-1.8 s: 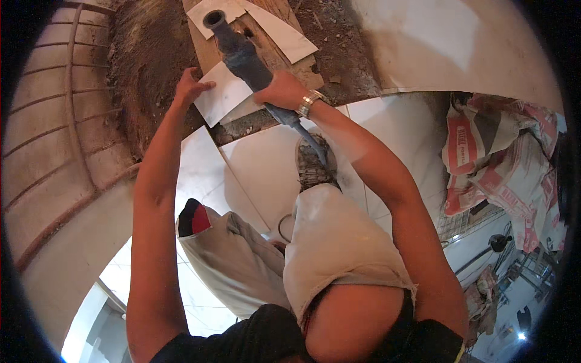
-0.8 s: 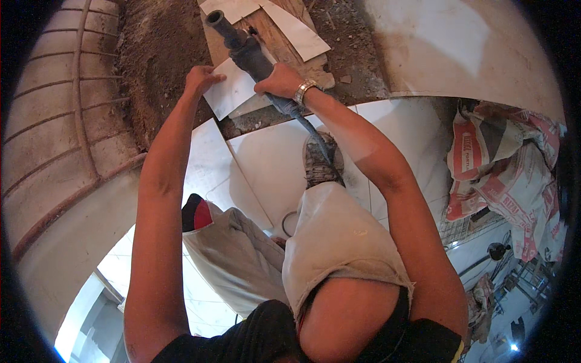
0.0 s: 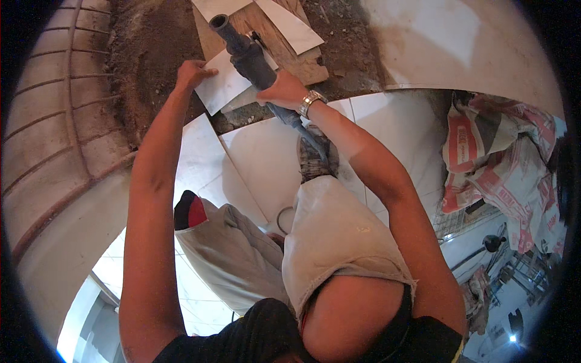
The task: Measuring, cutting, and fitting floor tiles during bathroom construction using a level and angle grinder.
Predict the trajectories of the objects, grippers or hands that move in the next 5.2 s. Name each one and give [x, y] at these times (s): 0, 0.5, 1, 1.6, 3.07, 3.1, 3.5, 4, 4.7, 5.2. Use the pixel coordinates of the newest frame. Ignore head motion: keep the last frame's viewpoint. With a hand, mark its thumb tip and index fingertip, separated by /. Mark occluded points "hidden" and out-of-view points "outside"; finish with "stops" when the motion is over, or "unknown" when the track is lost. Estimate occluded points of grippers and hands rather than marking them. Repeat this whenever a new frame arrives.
angle grinder: [259, 71] [271, 89] [275, 94] [282, 100] [415, 153] [415, 153] [388, 160] stops
small rectangular white tile: [231, 77] [234, 75] [234, 75] [235, 74] [240, 70] [238, 70] [237, 85] [221, 96] [230, 74] [215, 84]
large white marbled tile: [206, 169] [206, 169] [206, 169] [206, 169] [206, 169] [206, 169] [206, 169] [206, 169] [206, 169] [203, 181]
left hand: [217, 72]/[210, 69] [218, 71]/[211, 68] [217, 72]/[211, 69] [218, 72]/[211, 70] [206, 73]/[204, 76] [206, 74]/[203, 78] [232, 98]/[241, 97] [242, 104]/[249, 101] [198, 94]/[199, 86] [168, 148]/[160, 148]
right hand: [261, 102]/[274, 96] [275, 116]/[286, 108] [276, 123]/[288, 116] [283, 129]/[294, 124] [395, 171]/[418, 167] [395, 172]/[418, 168] [391, 167]/[396, 163] [288, 103]/[284, 105] [274, 84]/[273, 88] [258, 177]/[263, 178]

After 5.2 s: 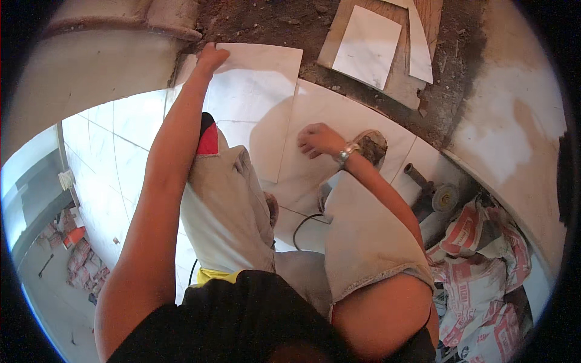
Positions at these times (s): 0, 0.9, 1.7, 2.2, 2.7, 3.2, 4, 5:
small rectangular white tile: [367, 47] [367, 47] [367, 47] [367, 47] [367, 47] [367, 47] [375, 37] [310, 21]
large white marbled tile: [250, 104] [221, 100] [256, 80] [411, 39] [444, 47] [402, 59] [469, 54] [451, 74]
left hand: [229, 52]/[218, 46] [192, 92]/[184, 81] [214, 46]/[229, 57] [325, 60]/[323, 61] [339, 73]/[335, 65] [337, 29]/[344, 43] [372, 68]/[356, 41] [305, 66]/[298, 20]
right hand: [299, 138]/[300, 142] [265, 128]/[270, 124] [300, 104]/[300, 102] [457, 58]/[446, 72] [478, 75]/[465, 90] [440, 91]/[427, 106] [506, 98]/[490, 107] [483, 131]/[478, 132]

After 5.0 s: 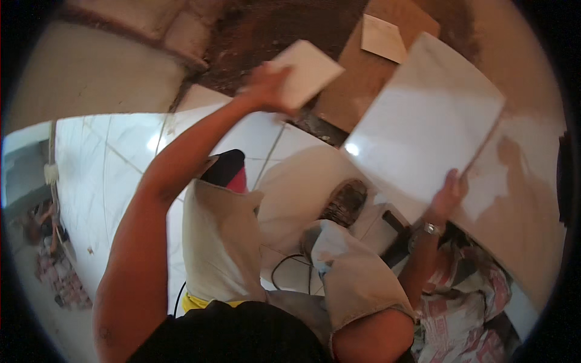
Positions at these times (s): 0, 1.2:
small rectangular white tile: [301, 74] [196, 110]
large white marbled tile: [424, 123] [343, 136]
left hand: [290, 114]/[288, 67] [213, 128]/[190, 106]
right hand: [453, 171]/[448, 173] [384, 159]/[375, 159]

